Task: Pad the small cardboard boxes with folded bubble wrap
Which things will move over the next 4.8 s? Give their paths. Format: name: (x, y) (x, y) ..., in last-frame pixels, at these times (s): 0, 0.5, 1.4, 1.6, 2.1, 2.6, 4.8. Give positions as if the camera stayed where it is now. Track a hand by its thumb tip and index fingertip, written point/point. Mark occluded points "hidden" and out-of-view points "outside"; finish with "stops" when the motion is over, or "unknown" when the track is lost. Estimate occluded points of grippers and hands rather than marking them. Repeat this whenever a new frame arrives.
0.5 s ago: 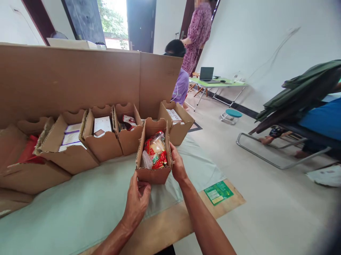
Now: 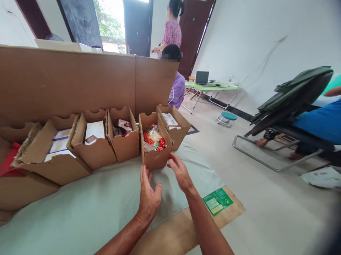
small cardboard box with red and yellow snack bags: (155, 142) (152, 130) (150, 123) stops
small cardboard box with dark red pouches: (124, 133) (124, 133) (123, 139) (124, 171) (154, 189) (138, 183) (164, 158)
left hand: (159, 181)/(145, 164) (159, 163)/(148, 148) (114, 242)/(120, 229) (97, 251)/(100, 230) (112, 223)/(101, 192) (113, 229)/(104, 201) (137, 206)/(133, 181)
right hand: (170, 156)/(166, 148) (162, 156)/(163, 148) (132, 148)/(132, 148) (145, 191)/(143, 193) (194, 231)/(195, 196) (162, 204)/(163, 184) (182, 121)/(170, 128)

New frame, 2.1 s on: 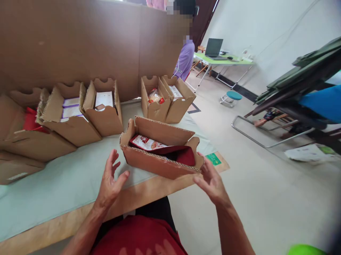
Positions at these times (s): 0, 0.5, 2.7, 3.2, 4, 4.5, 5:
small cardboard box with dark red pouches: (160, 149) (147, 144) (169, 127) stops
left hand: (128, 169)/(116, 150) (129, 173)/(119, 156) (145, 163)/(140, 145) (144, 164)/(141, 148) (105, 155)/(105, 143) (71, 125)/(71, 114) (70, 128)/(80, 126)
right hand: (191, 174)/(194, 153) (167, 158)/(168, 146) (189, 92)/(176, 100) unknown

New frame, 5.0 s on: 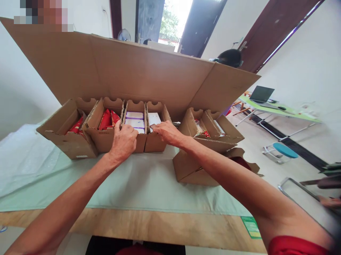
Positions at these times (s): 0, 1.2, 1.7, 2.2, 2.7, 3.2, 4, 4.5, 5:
bubble wrap sheet: hidden outside outside (82, 233) (125, 206) (133, 192) (134, 193) (135, 195) (134, 188)
left hand: (134, 136)/(139, 136) (2, 175)/(3, 172) outside (85, 209)/(82, 211) (142, 216)/(137, 223) (137, 227)/(135, 247) (124, 189)/(125, 176) (102, 189)/(101, 174) (105, 218)/(108, 195)

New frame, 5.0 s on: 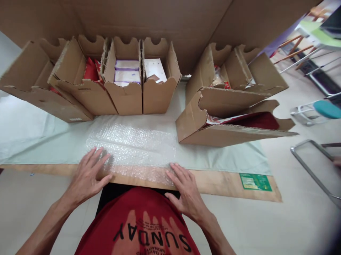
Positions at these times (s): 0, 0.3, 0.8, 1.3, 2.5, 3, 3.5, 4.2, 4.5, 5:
bubble wrap sheet: (133, 149) (131, 151) (130, 154) (132, 164) (144, 166) (151, 171) (144, 150) (143, 152) (142, 156) (142, 159)
left hand: (109, 172)/(109, 155) (111, 175)/(112, 160) (105, 177)/(107, 164) (100, 180)/(104, 168) (104, 144)/(102, 146) (147, 179)/(152, 174) (138, 172)/(139, 158) (136, 179)/(138, 172) (134, 169)/(135, 165) (135, 173)/(138, 163)
right hand: (169, 188)/(165, 171) (167, 185)/(162, 175) (172, 185)/(167, 180) (170, 191)/(169, 194) (185, 182)/(185, 182) (161, 208)/(159, 191) (154, 159)/(158, 144) (154, 174)/(148, 172) (153, 168)/(150, 161) (147, 170)/(145, 164)

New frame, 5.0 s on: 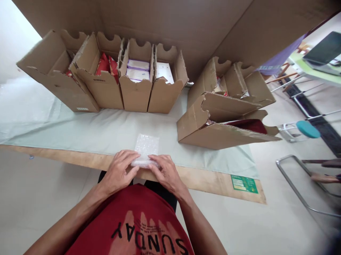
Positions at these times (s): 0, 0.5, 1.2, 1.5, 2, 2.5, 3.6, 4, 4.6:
small cardboard box with dark red pouches: (224, 123) (224, 123) (224, 123) (224, 123) (224, 123) (224, 123) (224, 123) (244, 131) (258, 135)
bubble wrap sheet: (146, 151) (145, 146) (163, 163) (214, 67) (167, 50) (169, 53) (169, 56) stops
small cardboard box with white carton: (167, 79) (167, 79) (167, 79) (167, 79) (167, 79) (167, 79) (167, 79) (167, 79) (171, 86)
left hand: (138, 163)/(141, 154) (137, 151)/(133, 142) (155, 166)/(159, 141) (149, 138)/(156, 121) (154, 144)/(161, 144) (154, 146)/(160, 145) (163, 138)/(165, 126) unknown
right hand: (149, 162)/(147, 156) (151, 154)/(147, 147) (169, 166)/(160, 158) (219, 71)/(220, 70) (172, 45)/(169, 40) (173, 51)/(170, 50) (256, 106)/(250, 101) (294, 126)/(284, 124) (185, 96)/(180, 95)

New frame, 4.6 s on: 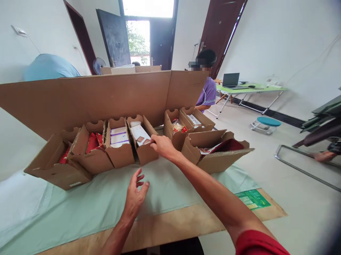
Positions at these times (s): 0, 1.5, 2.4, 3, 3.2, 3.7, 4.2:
small cardboard box with dark red pouches: (216, 152) (216, 152) (216, 152) (216, 152) (216, 152) (216, 152) (214, 159)
small cardboard box with white carton: (143, 140) (127, 179) (152, 172) (160, 139) (161, 135) stops
right hand: (154, 145)/(151, 145) (166, 207)/(169, 180) (171, 168)/(171, 158) (177, 174)/(172, 169) (177, 175)/(171, 171) (211, 186)/(205, 181) (234, 178)/(237, 167)

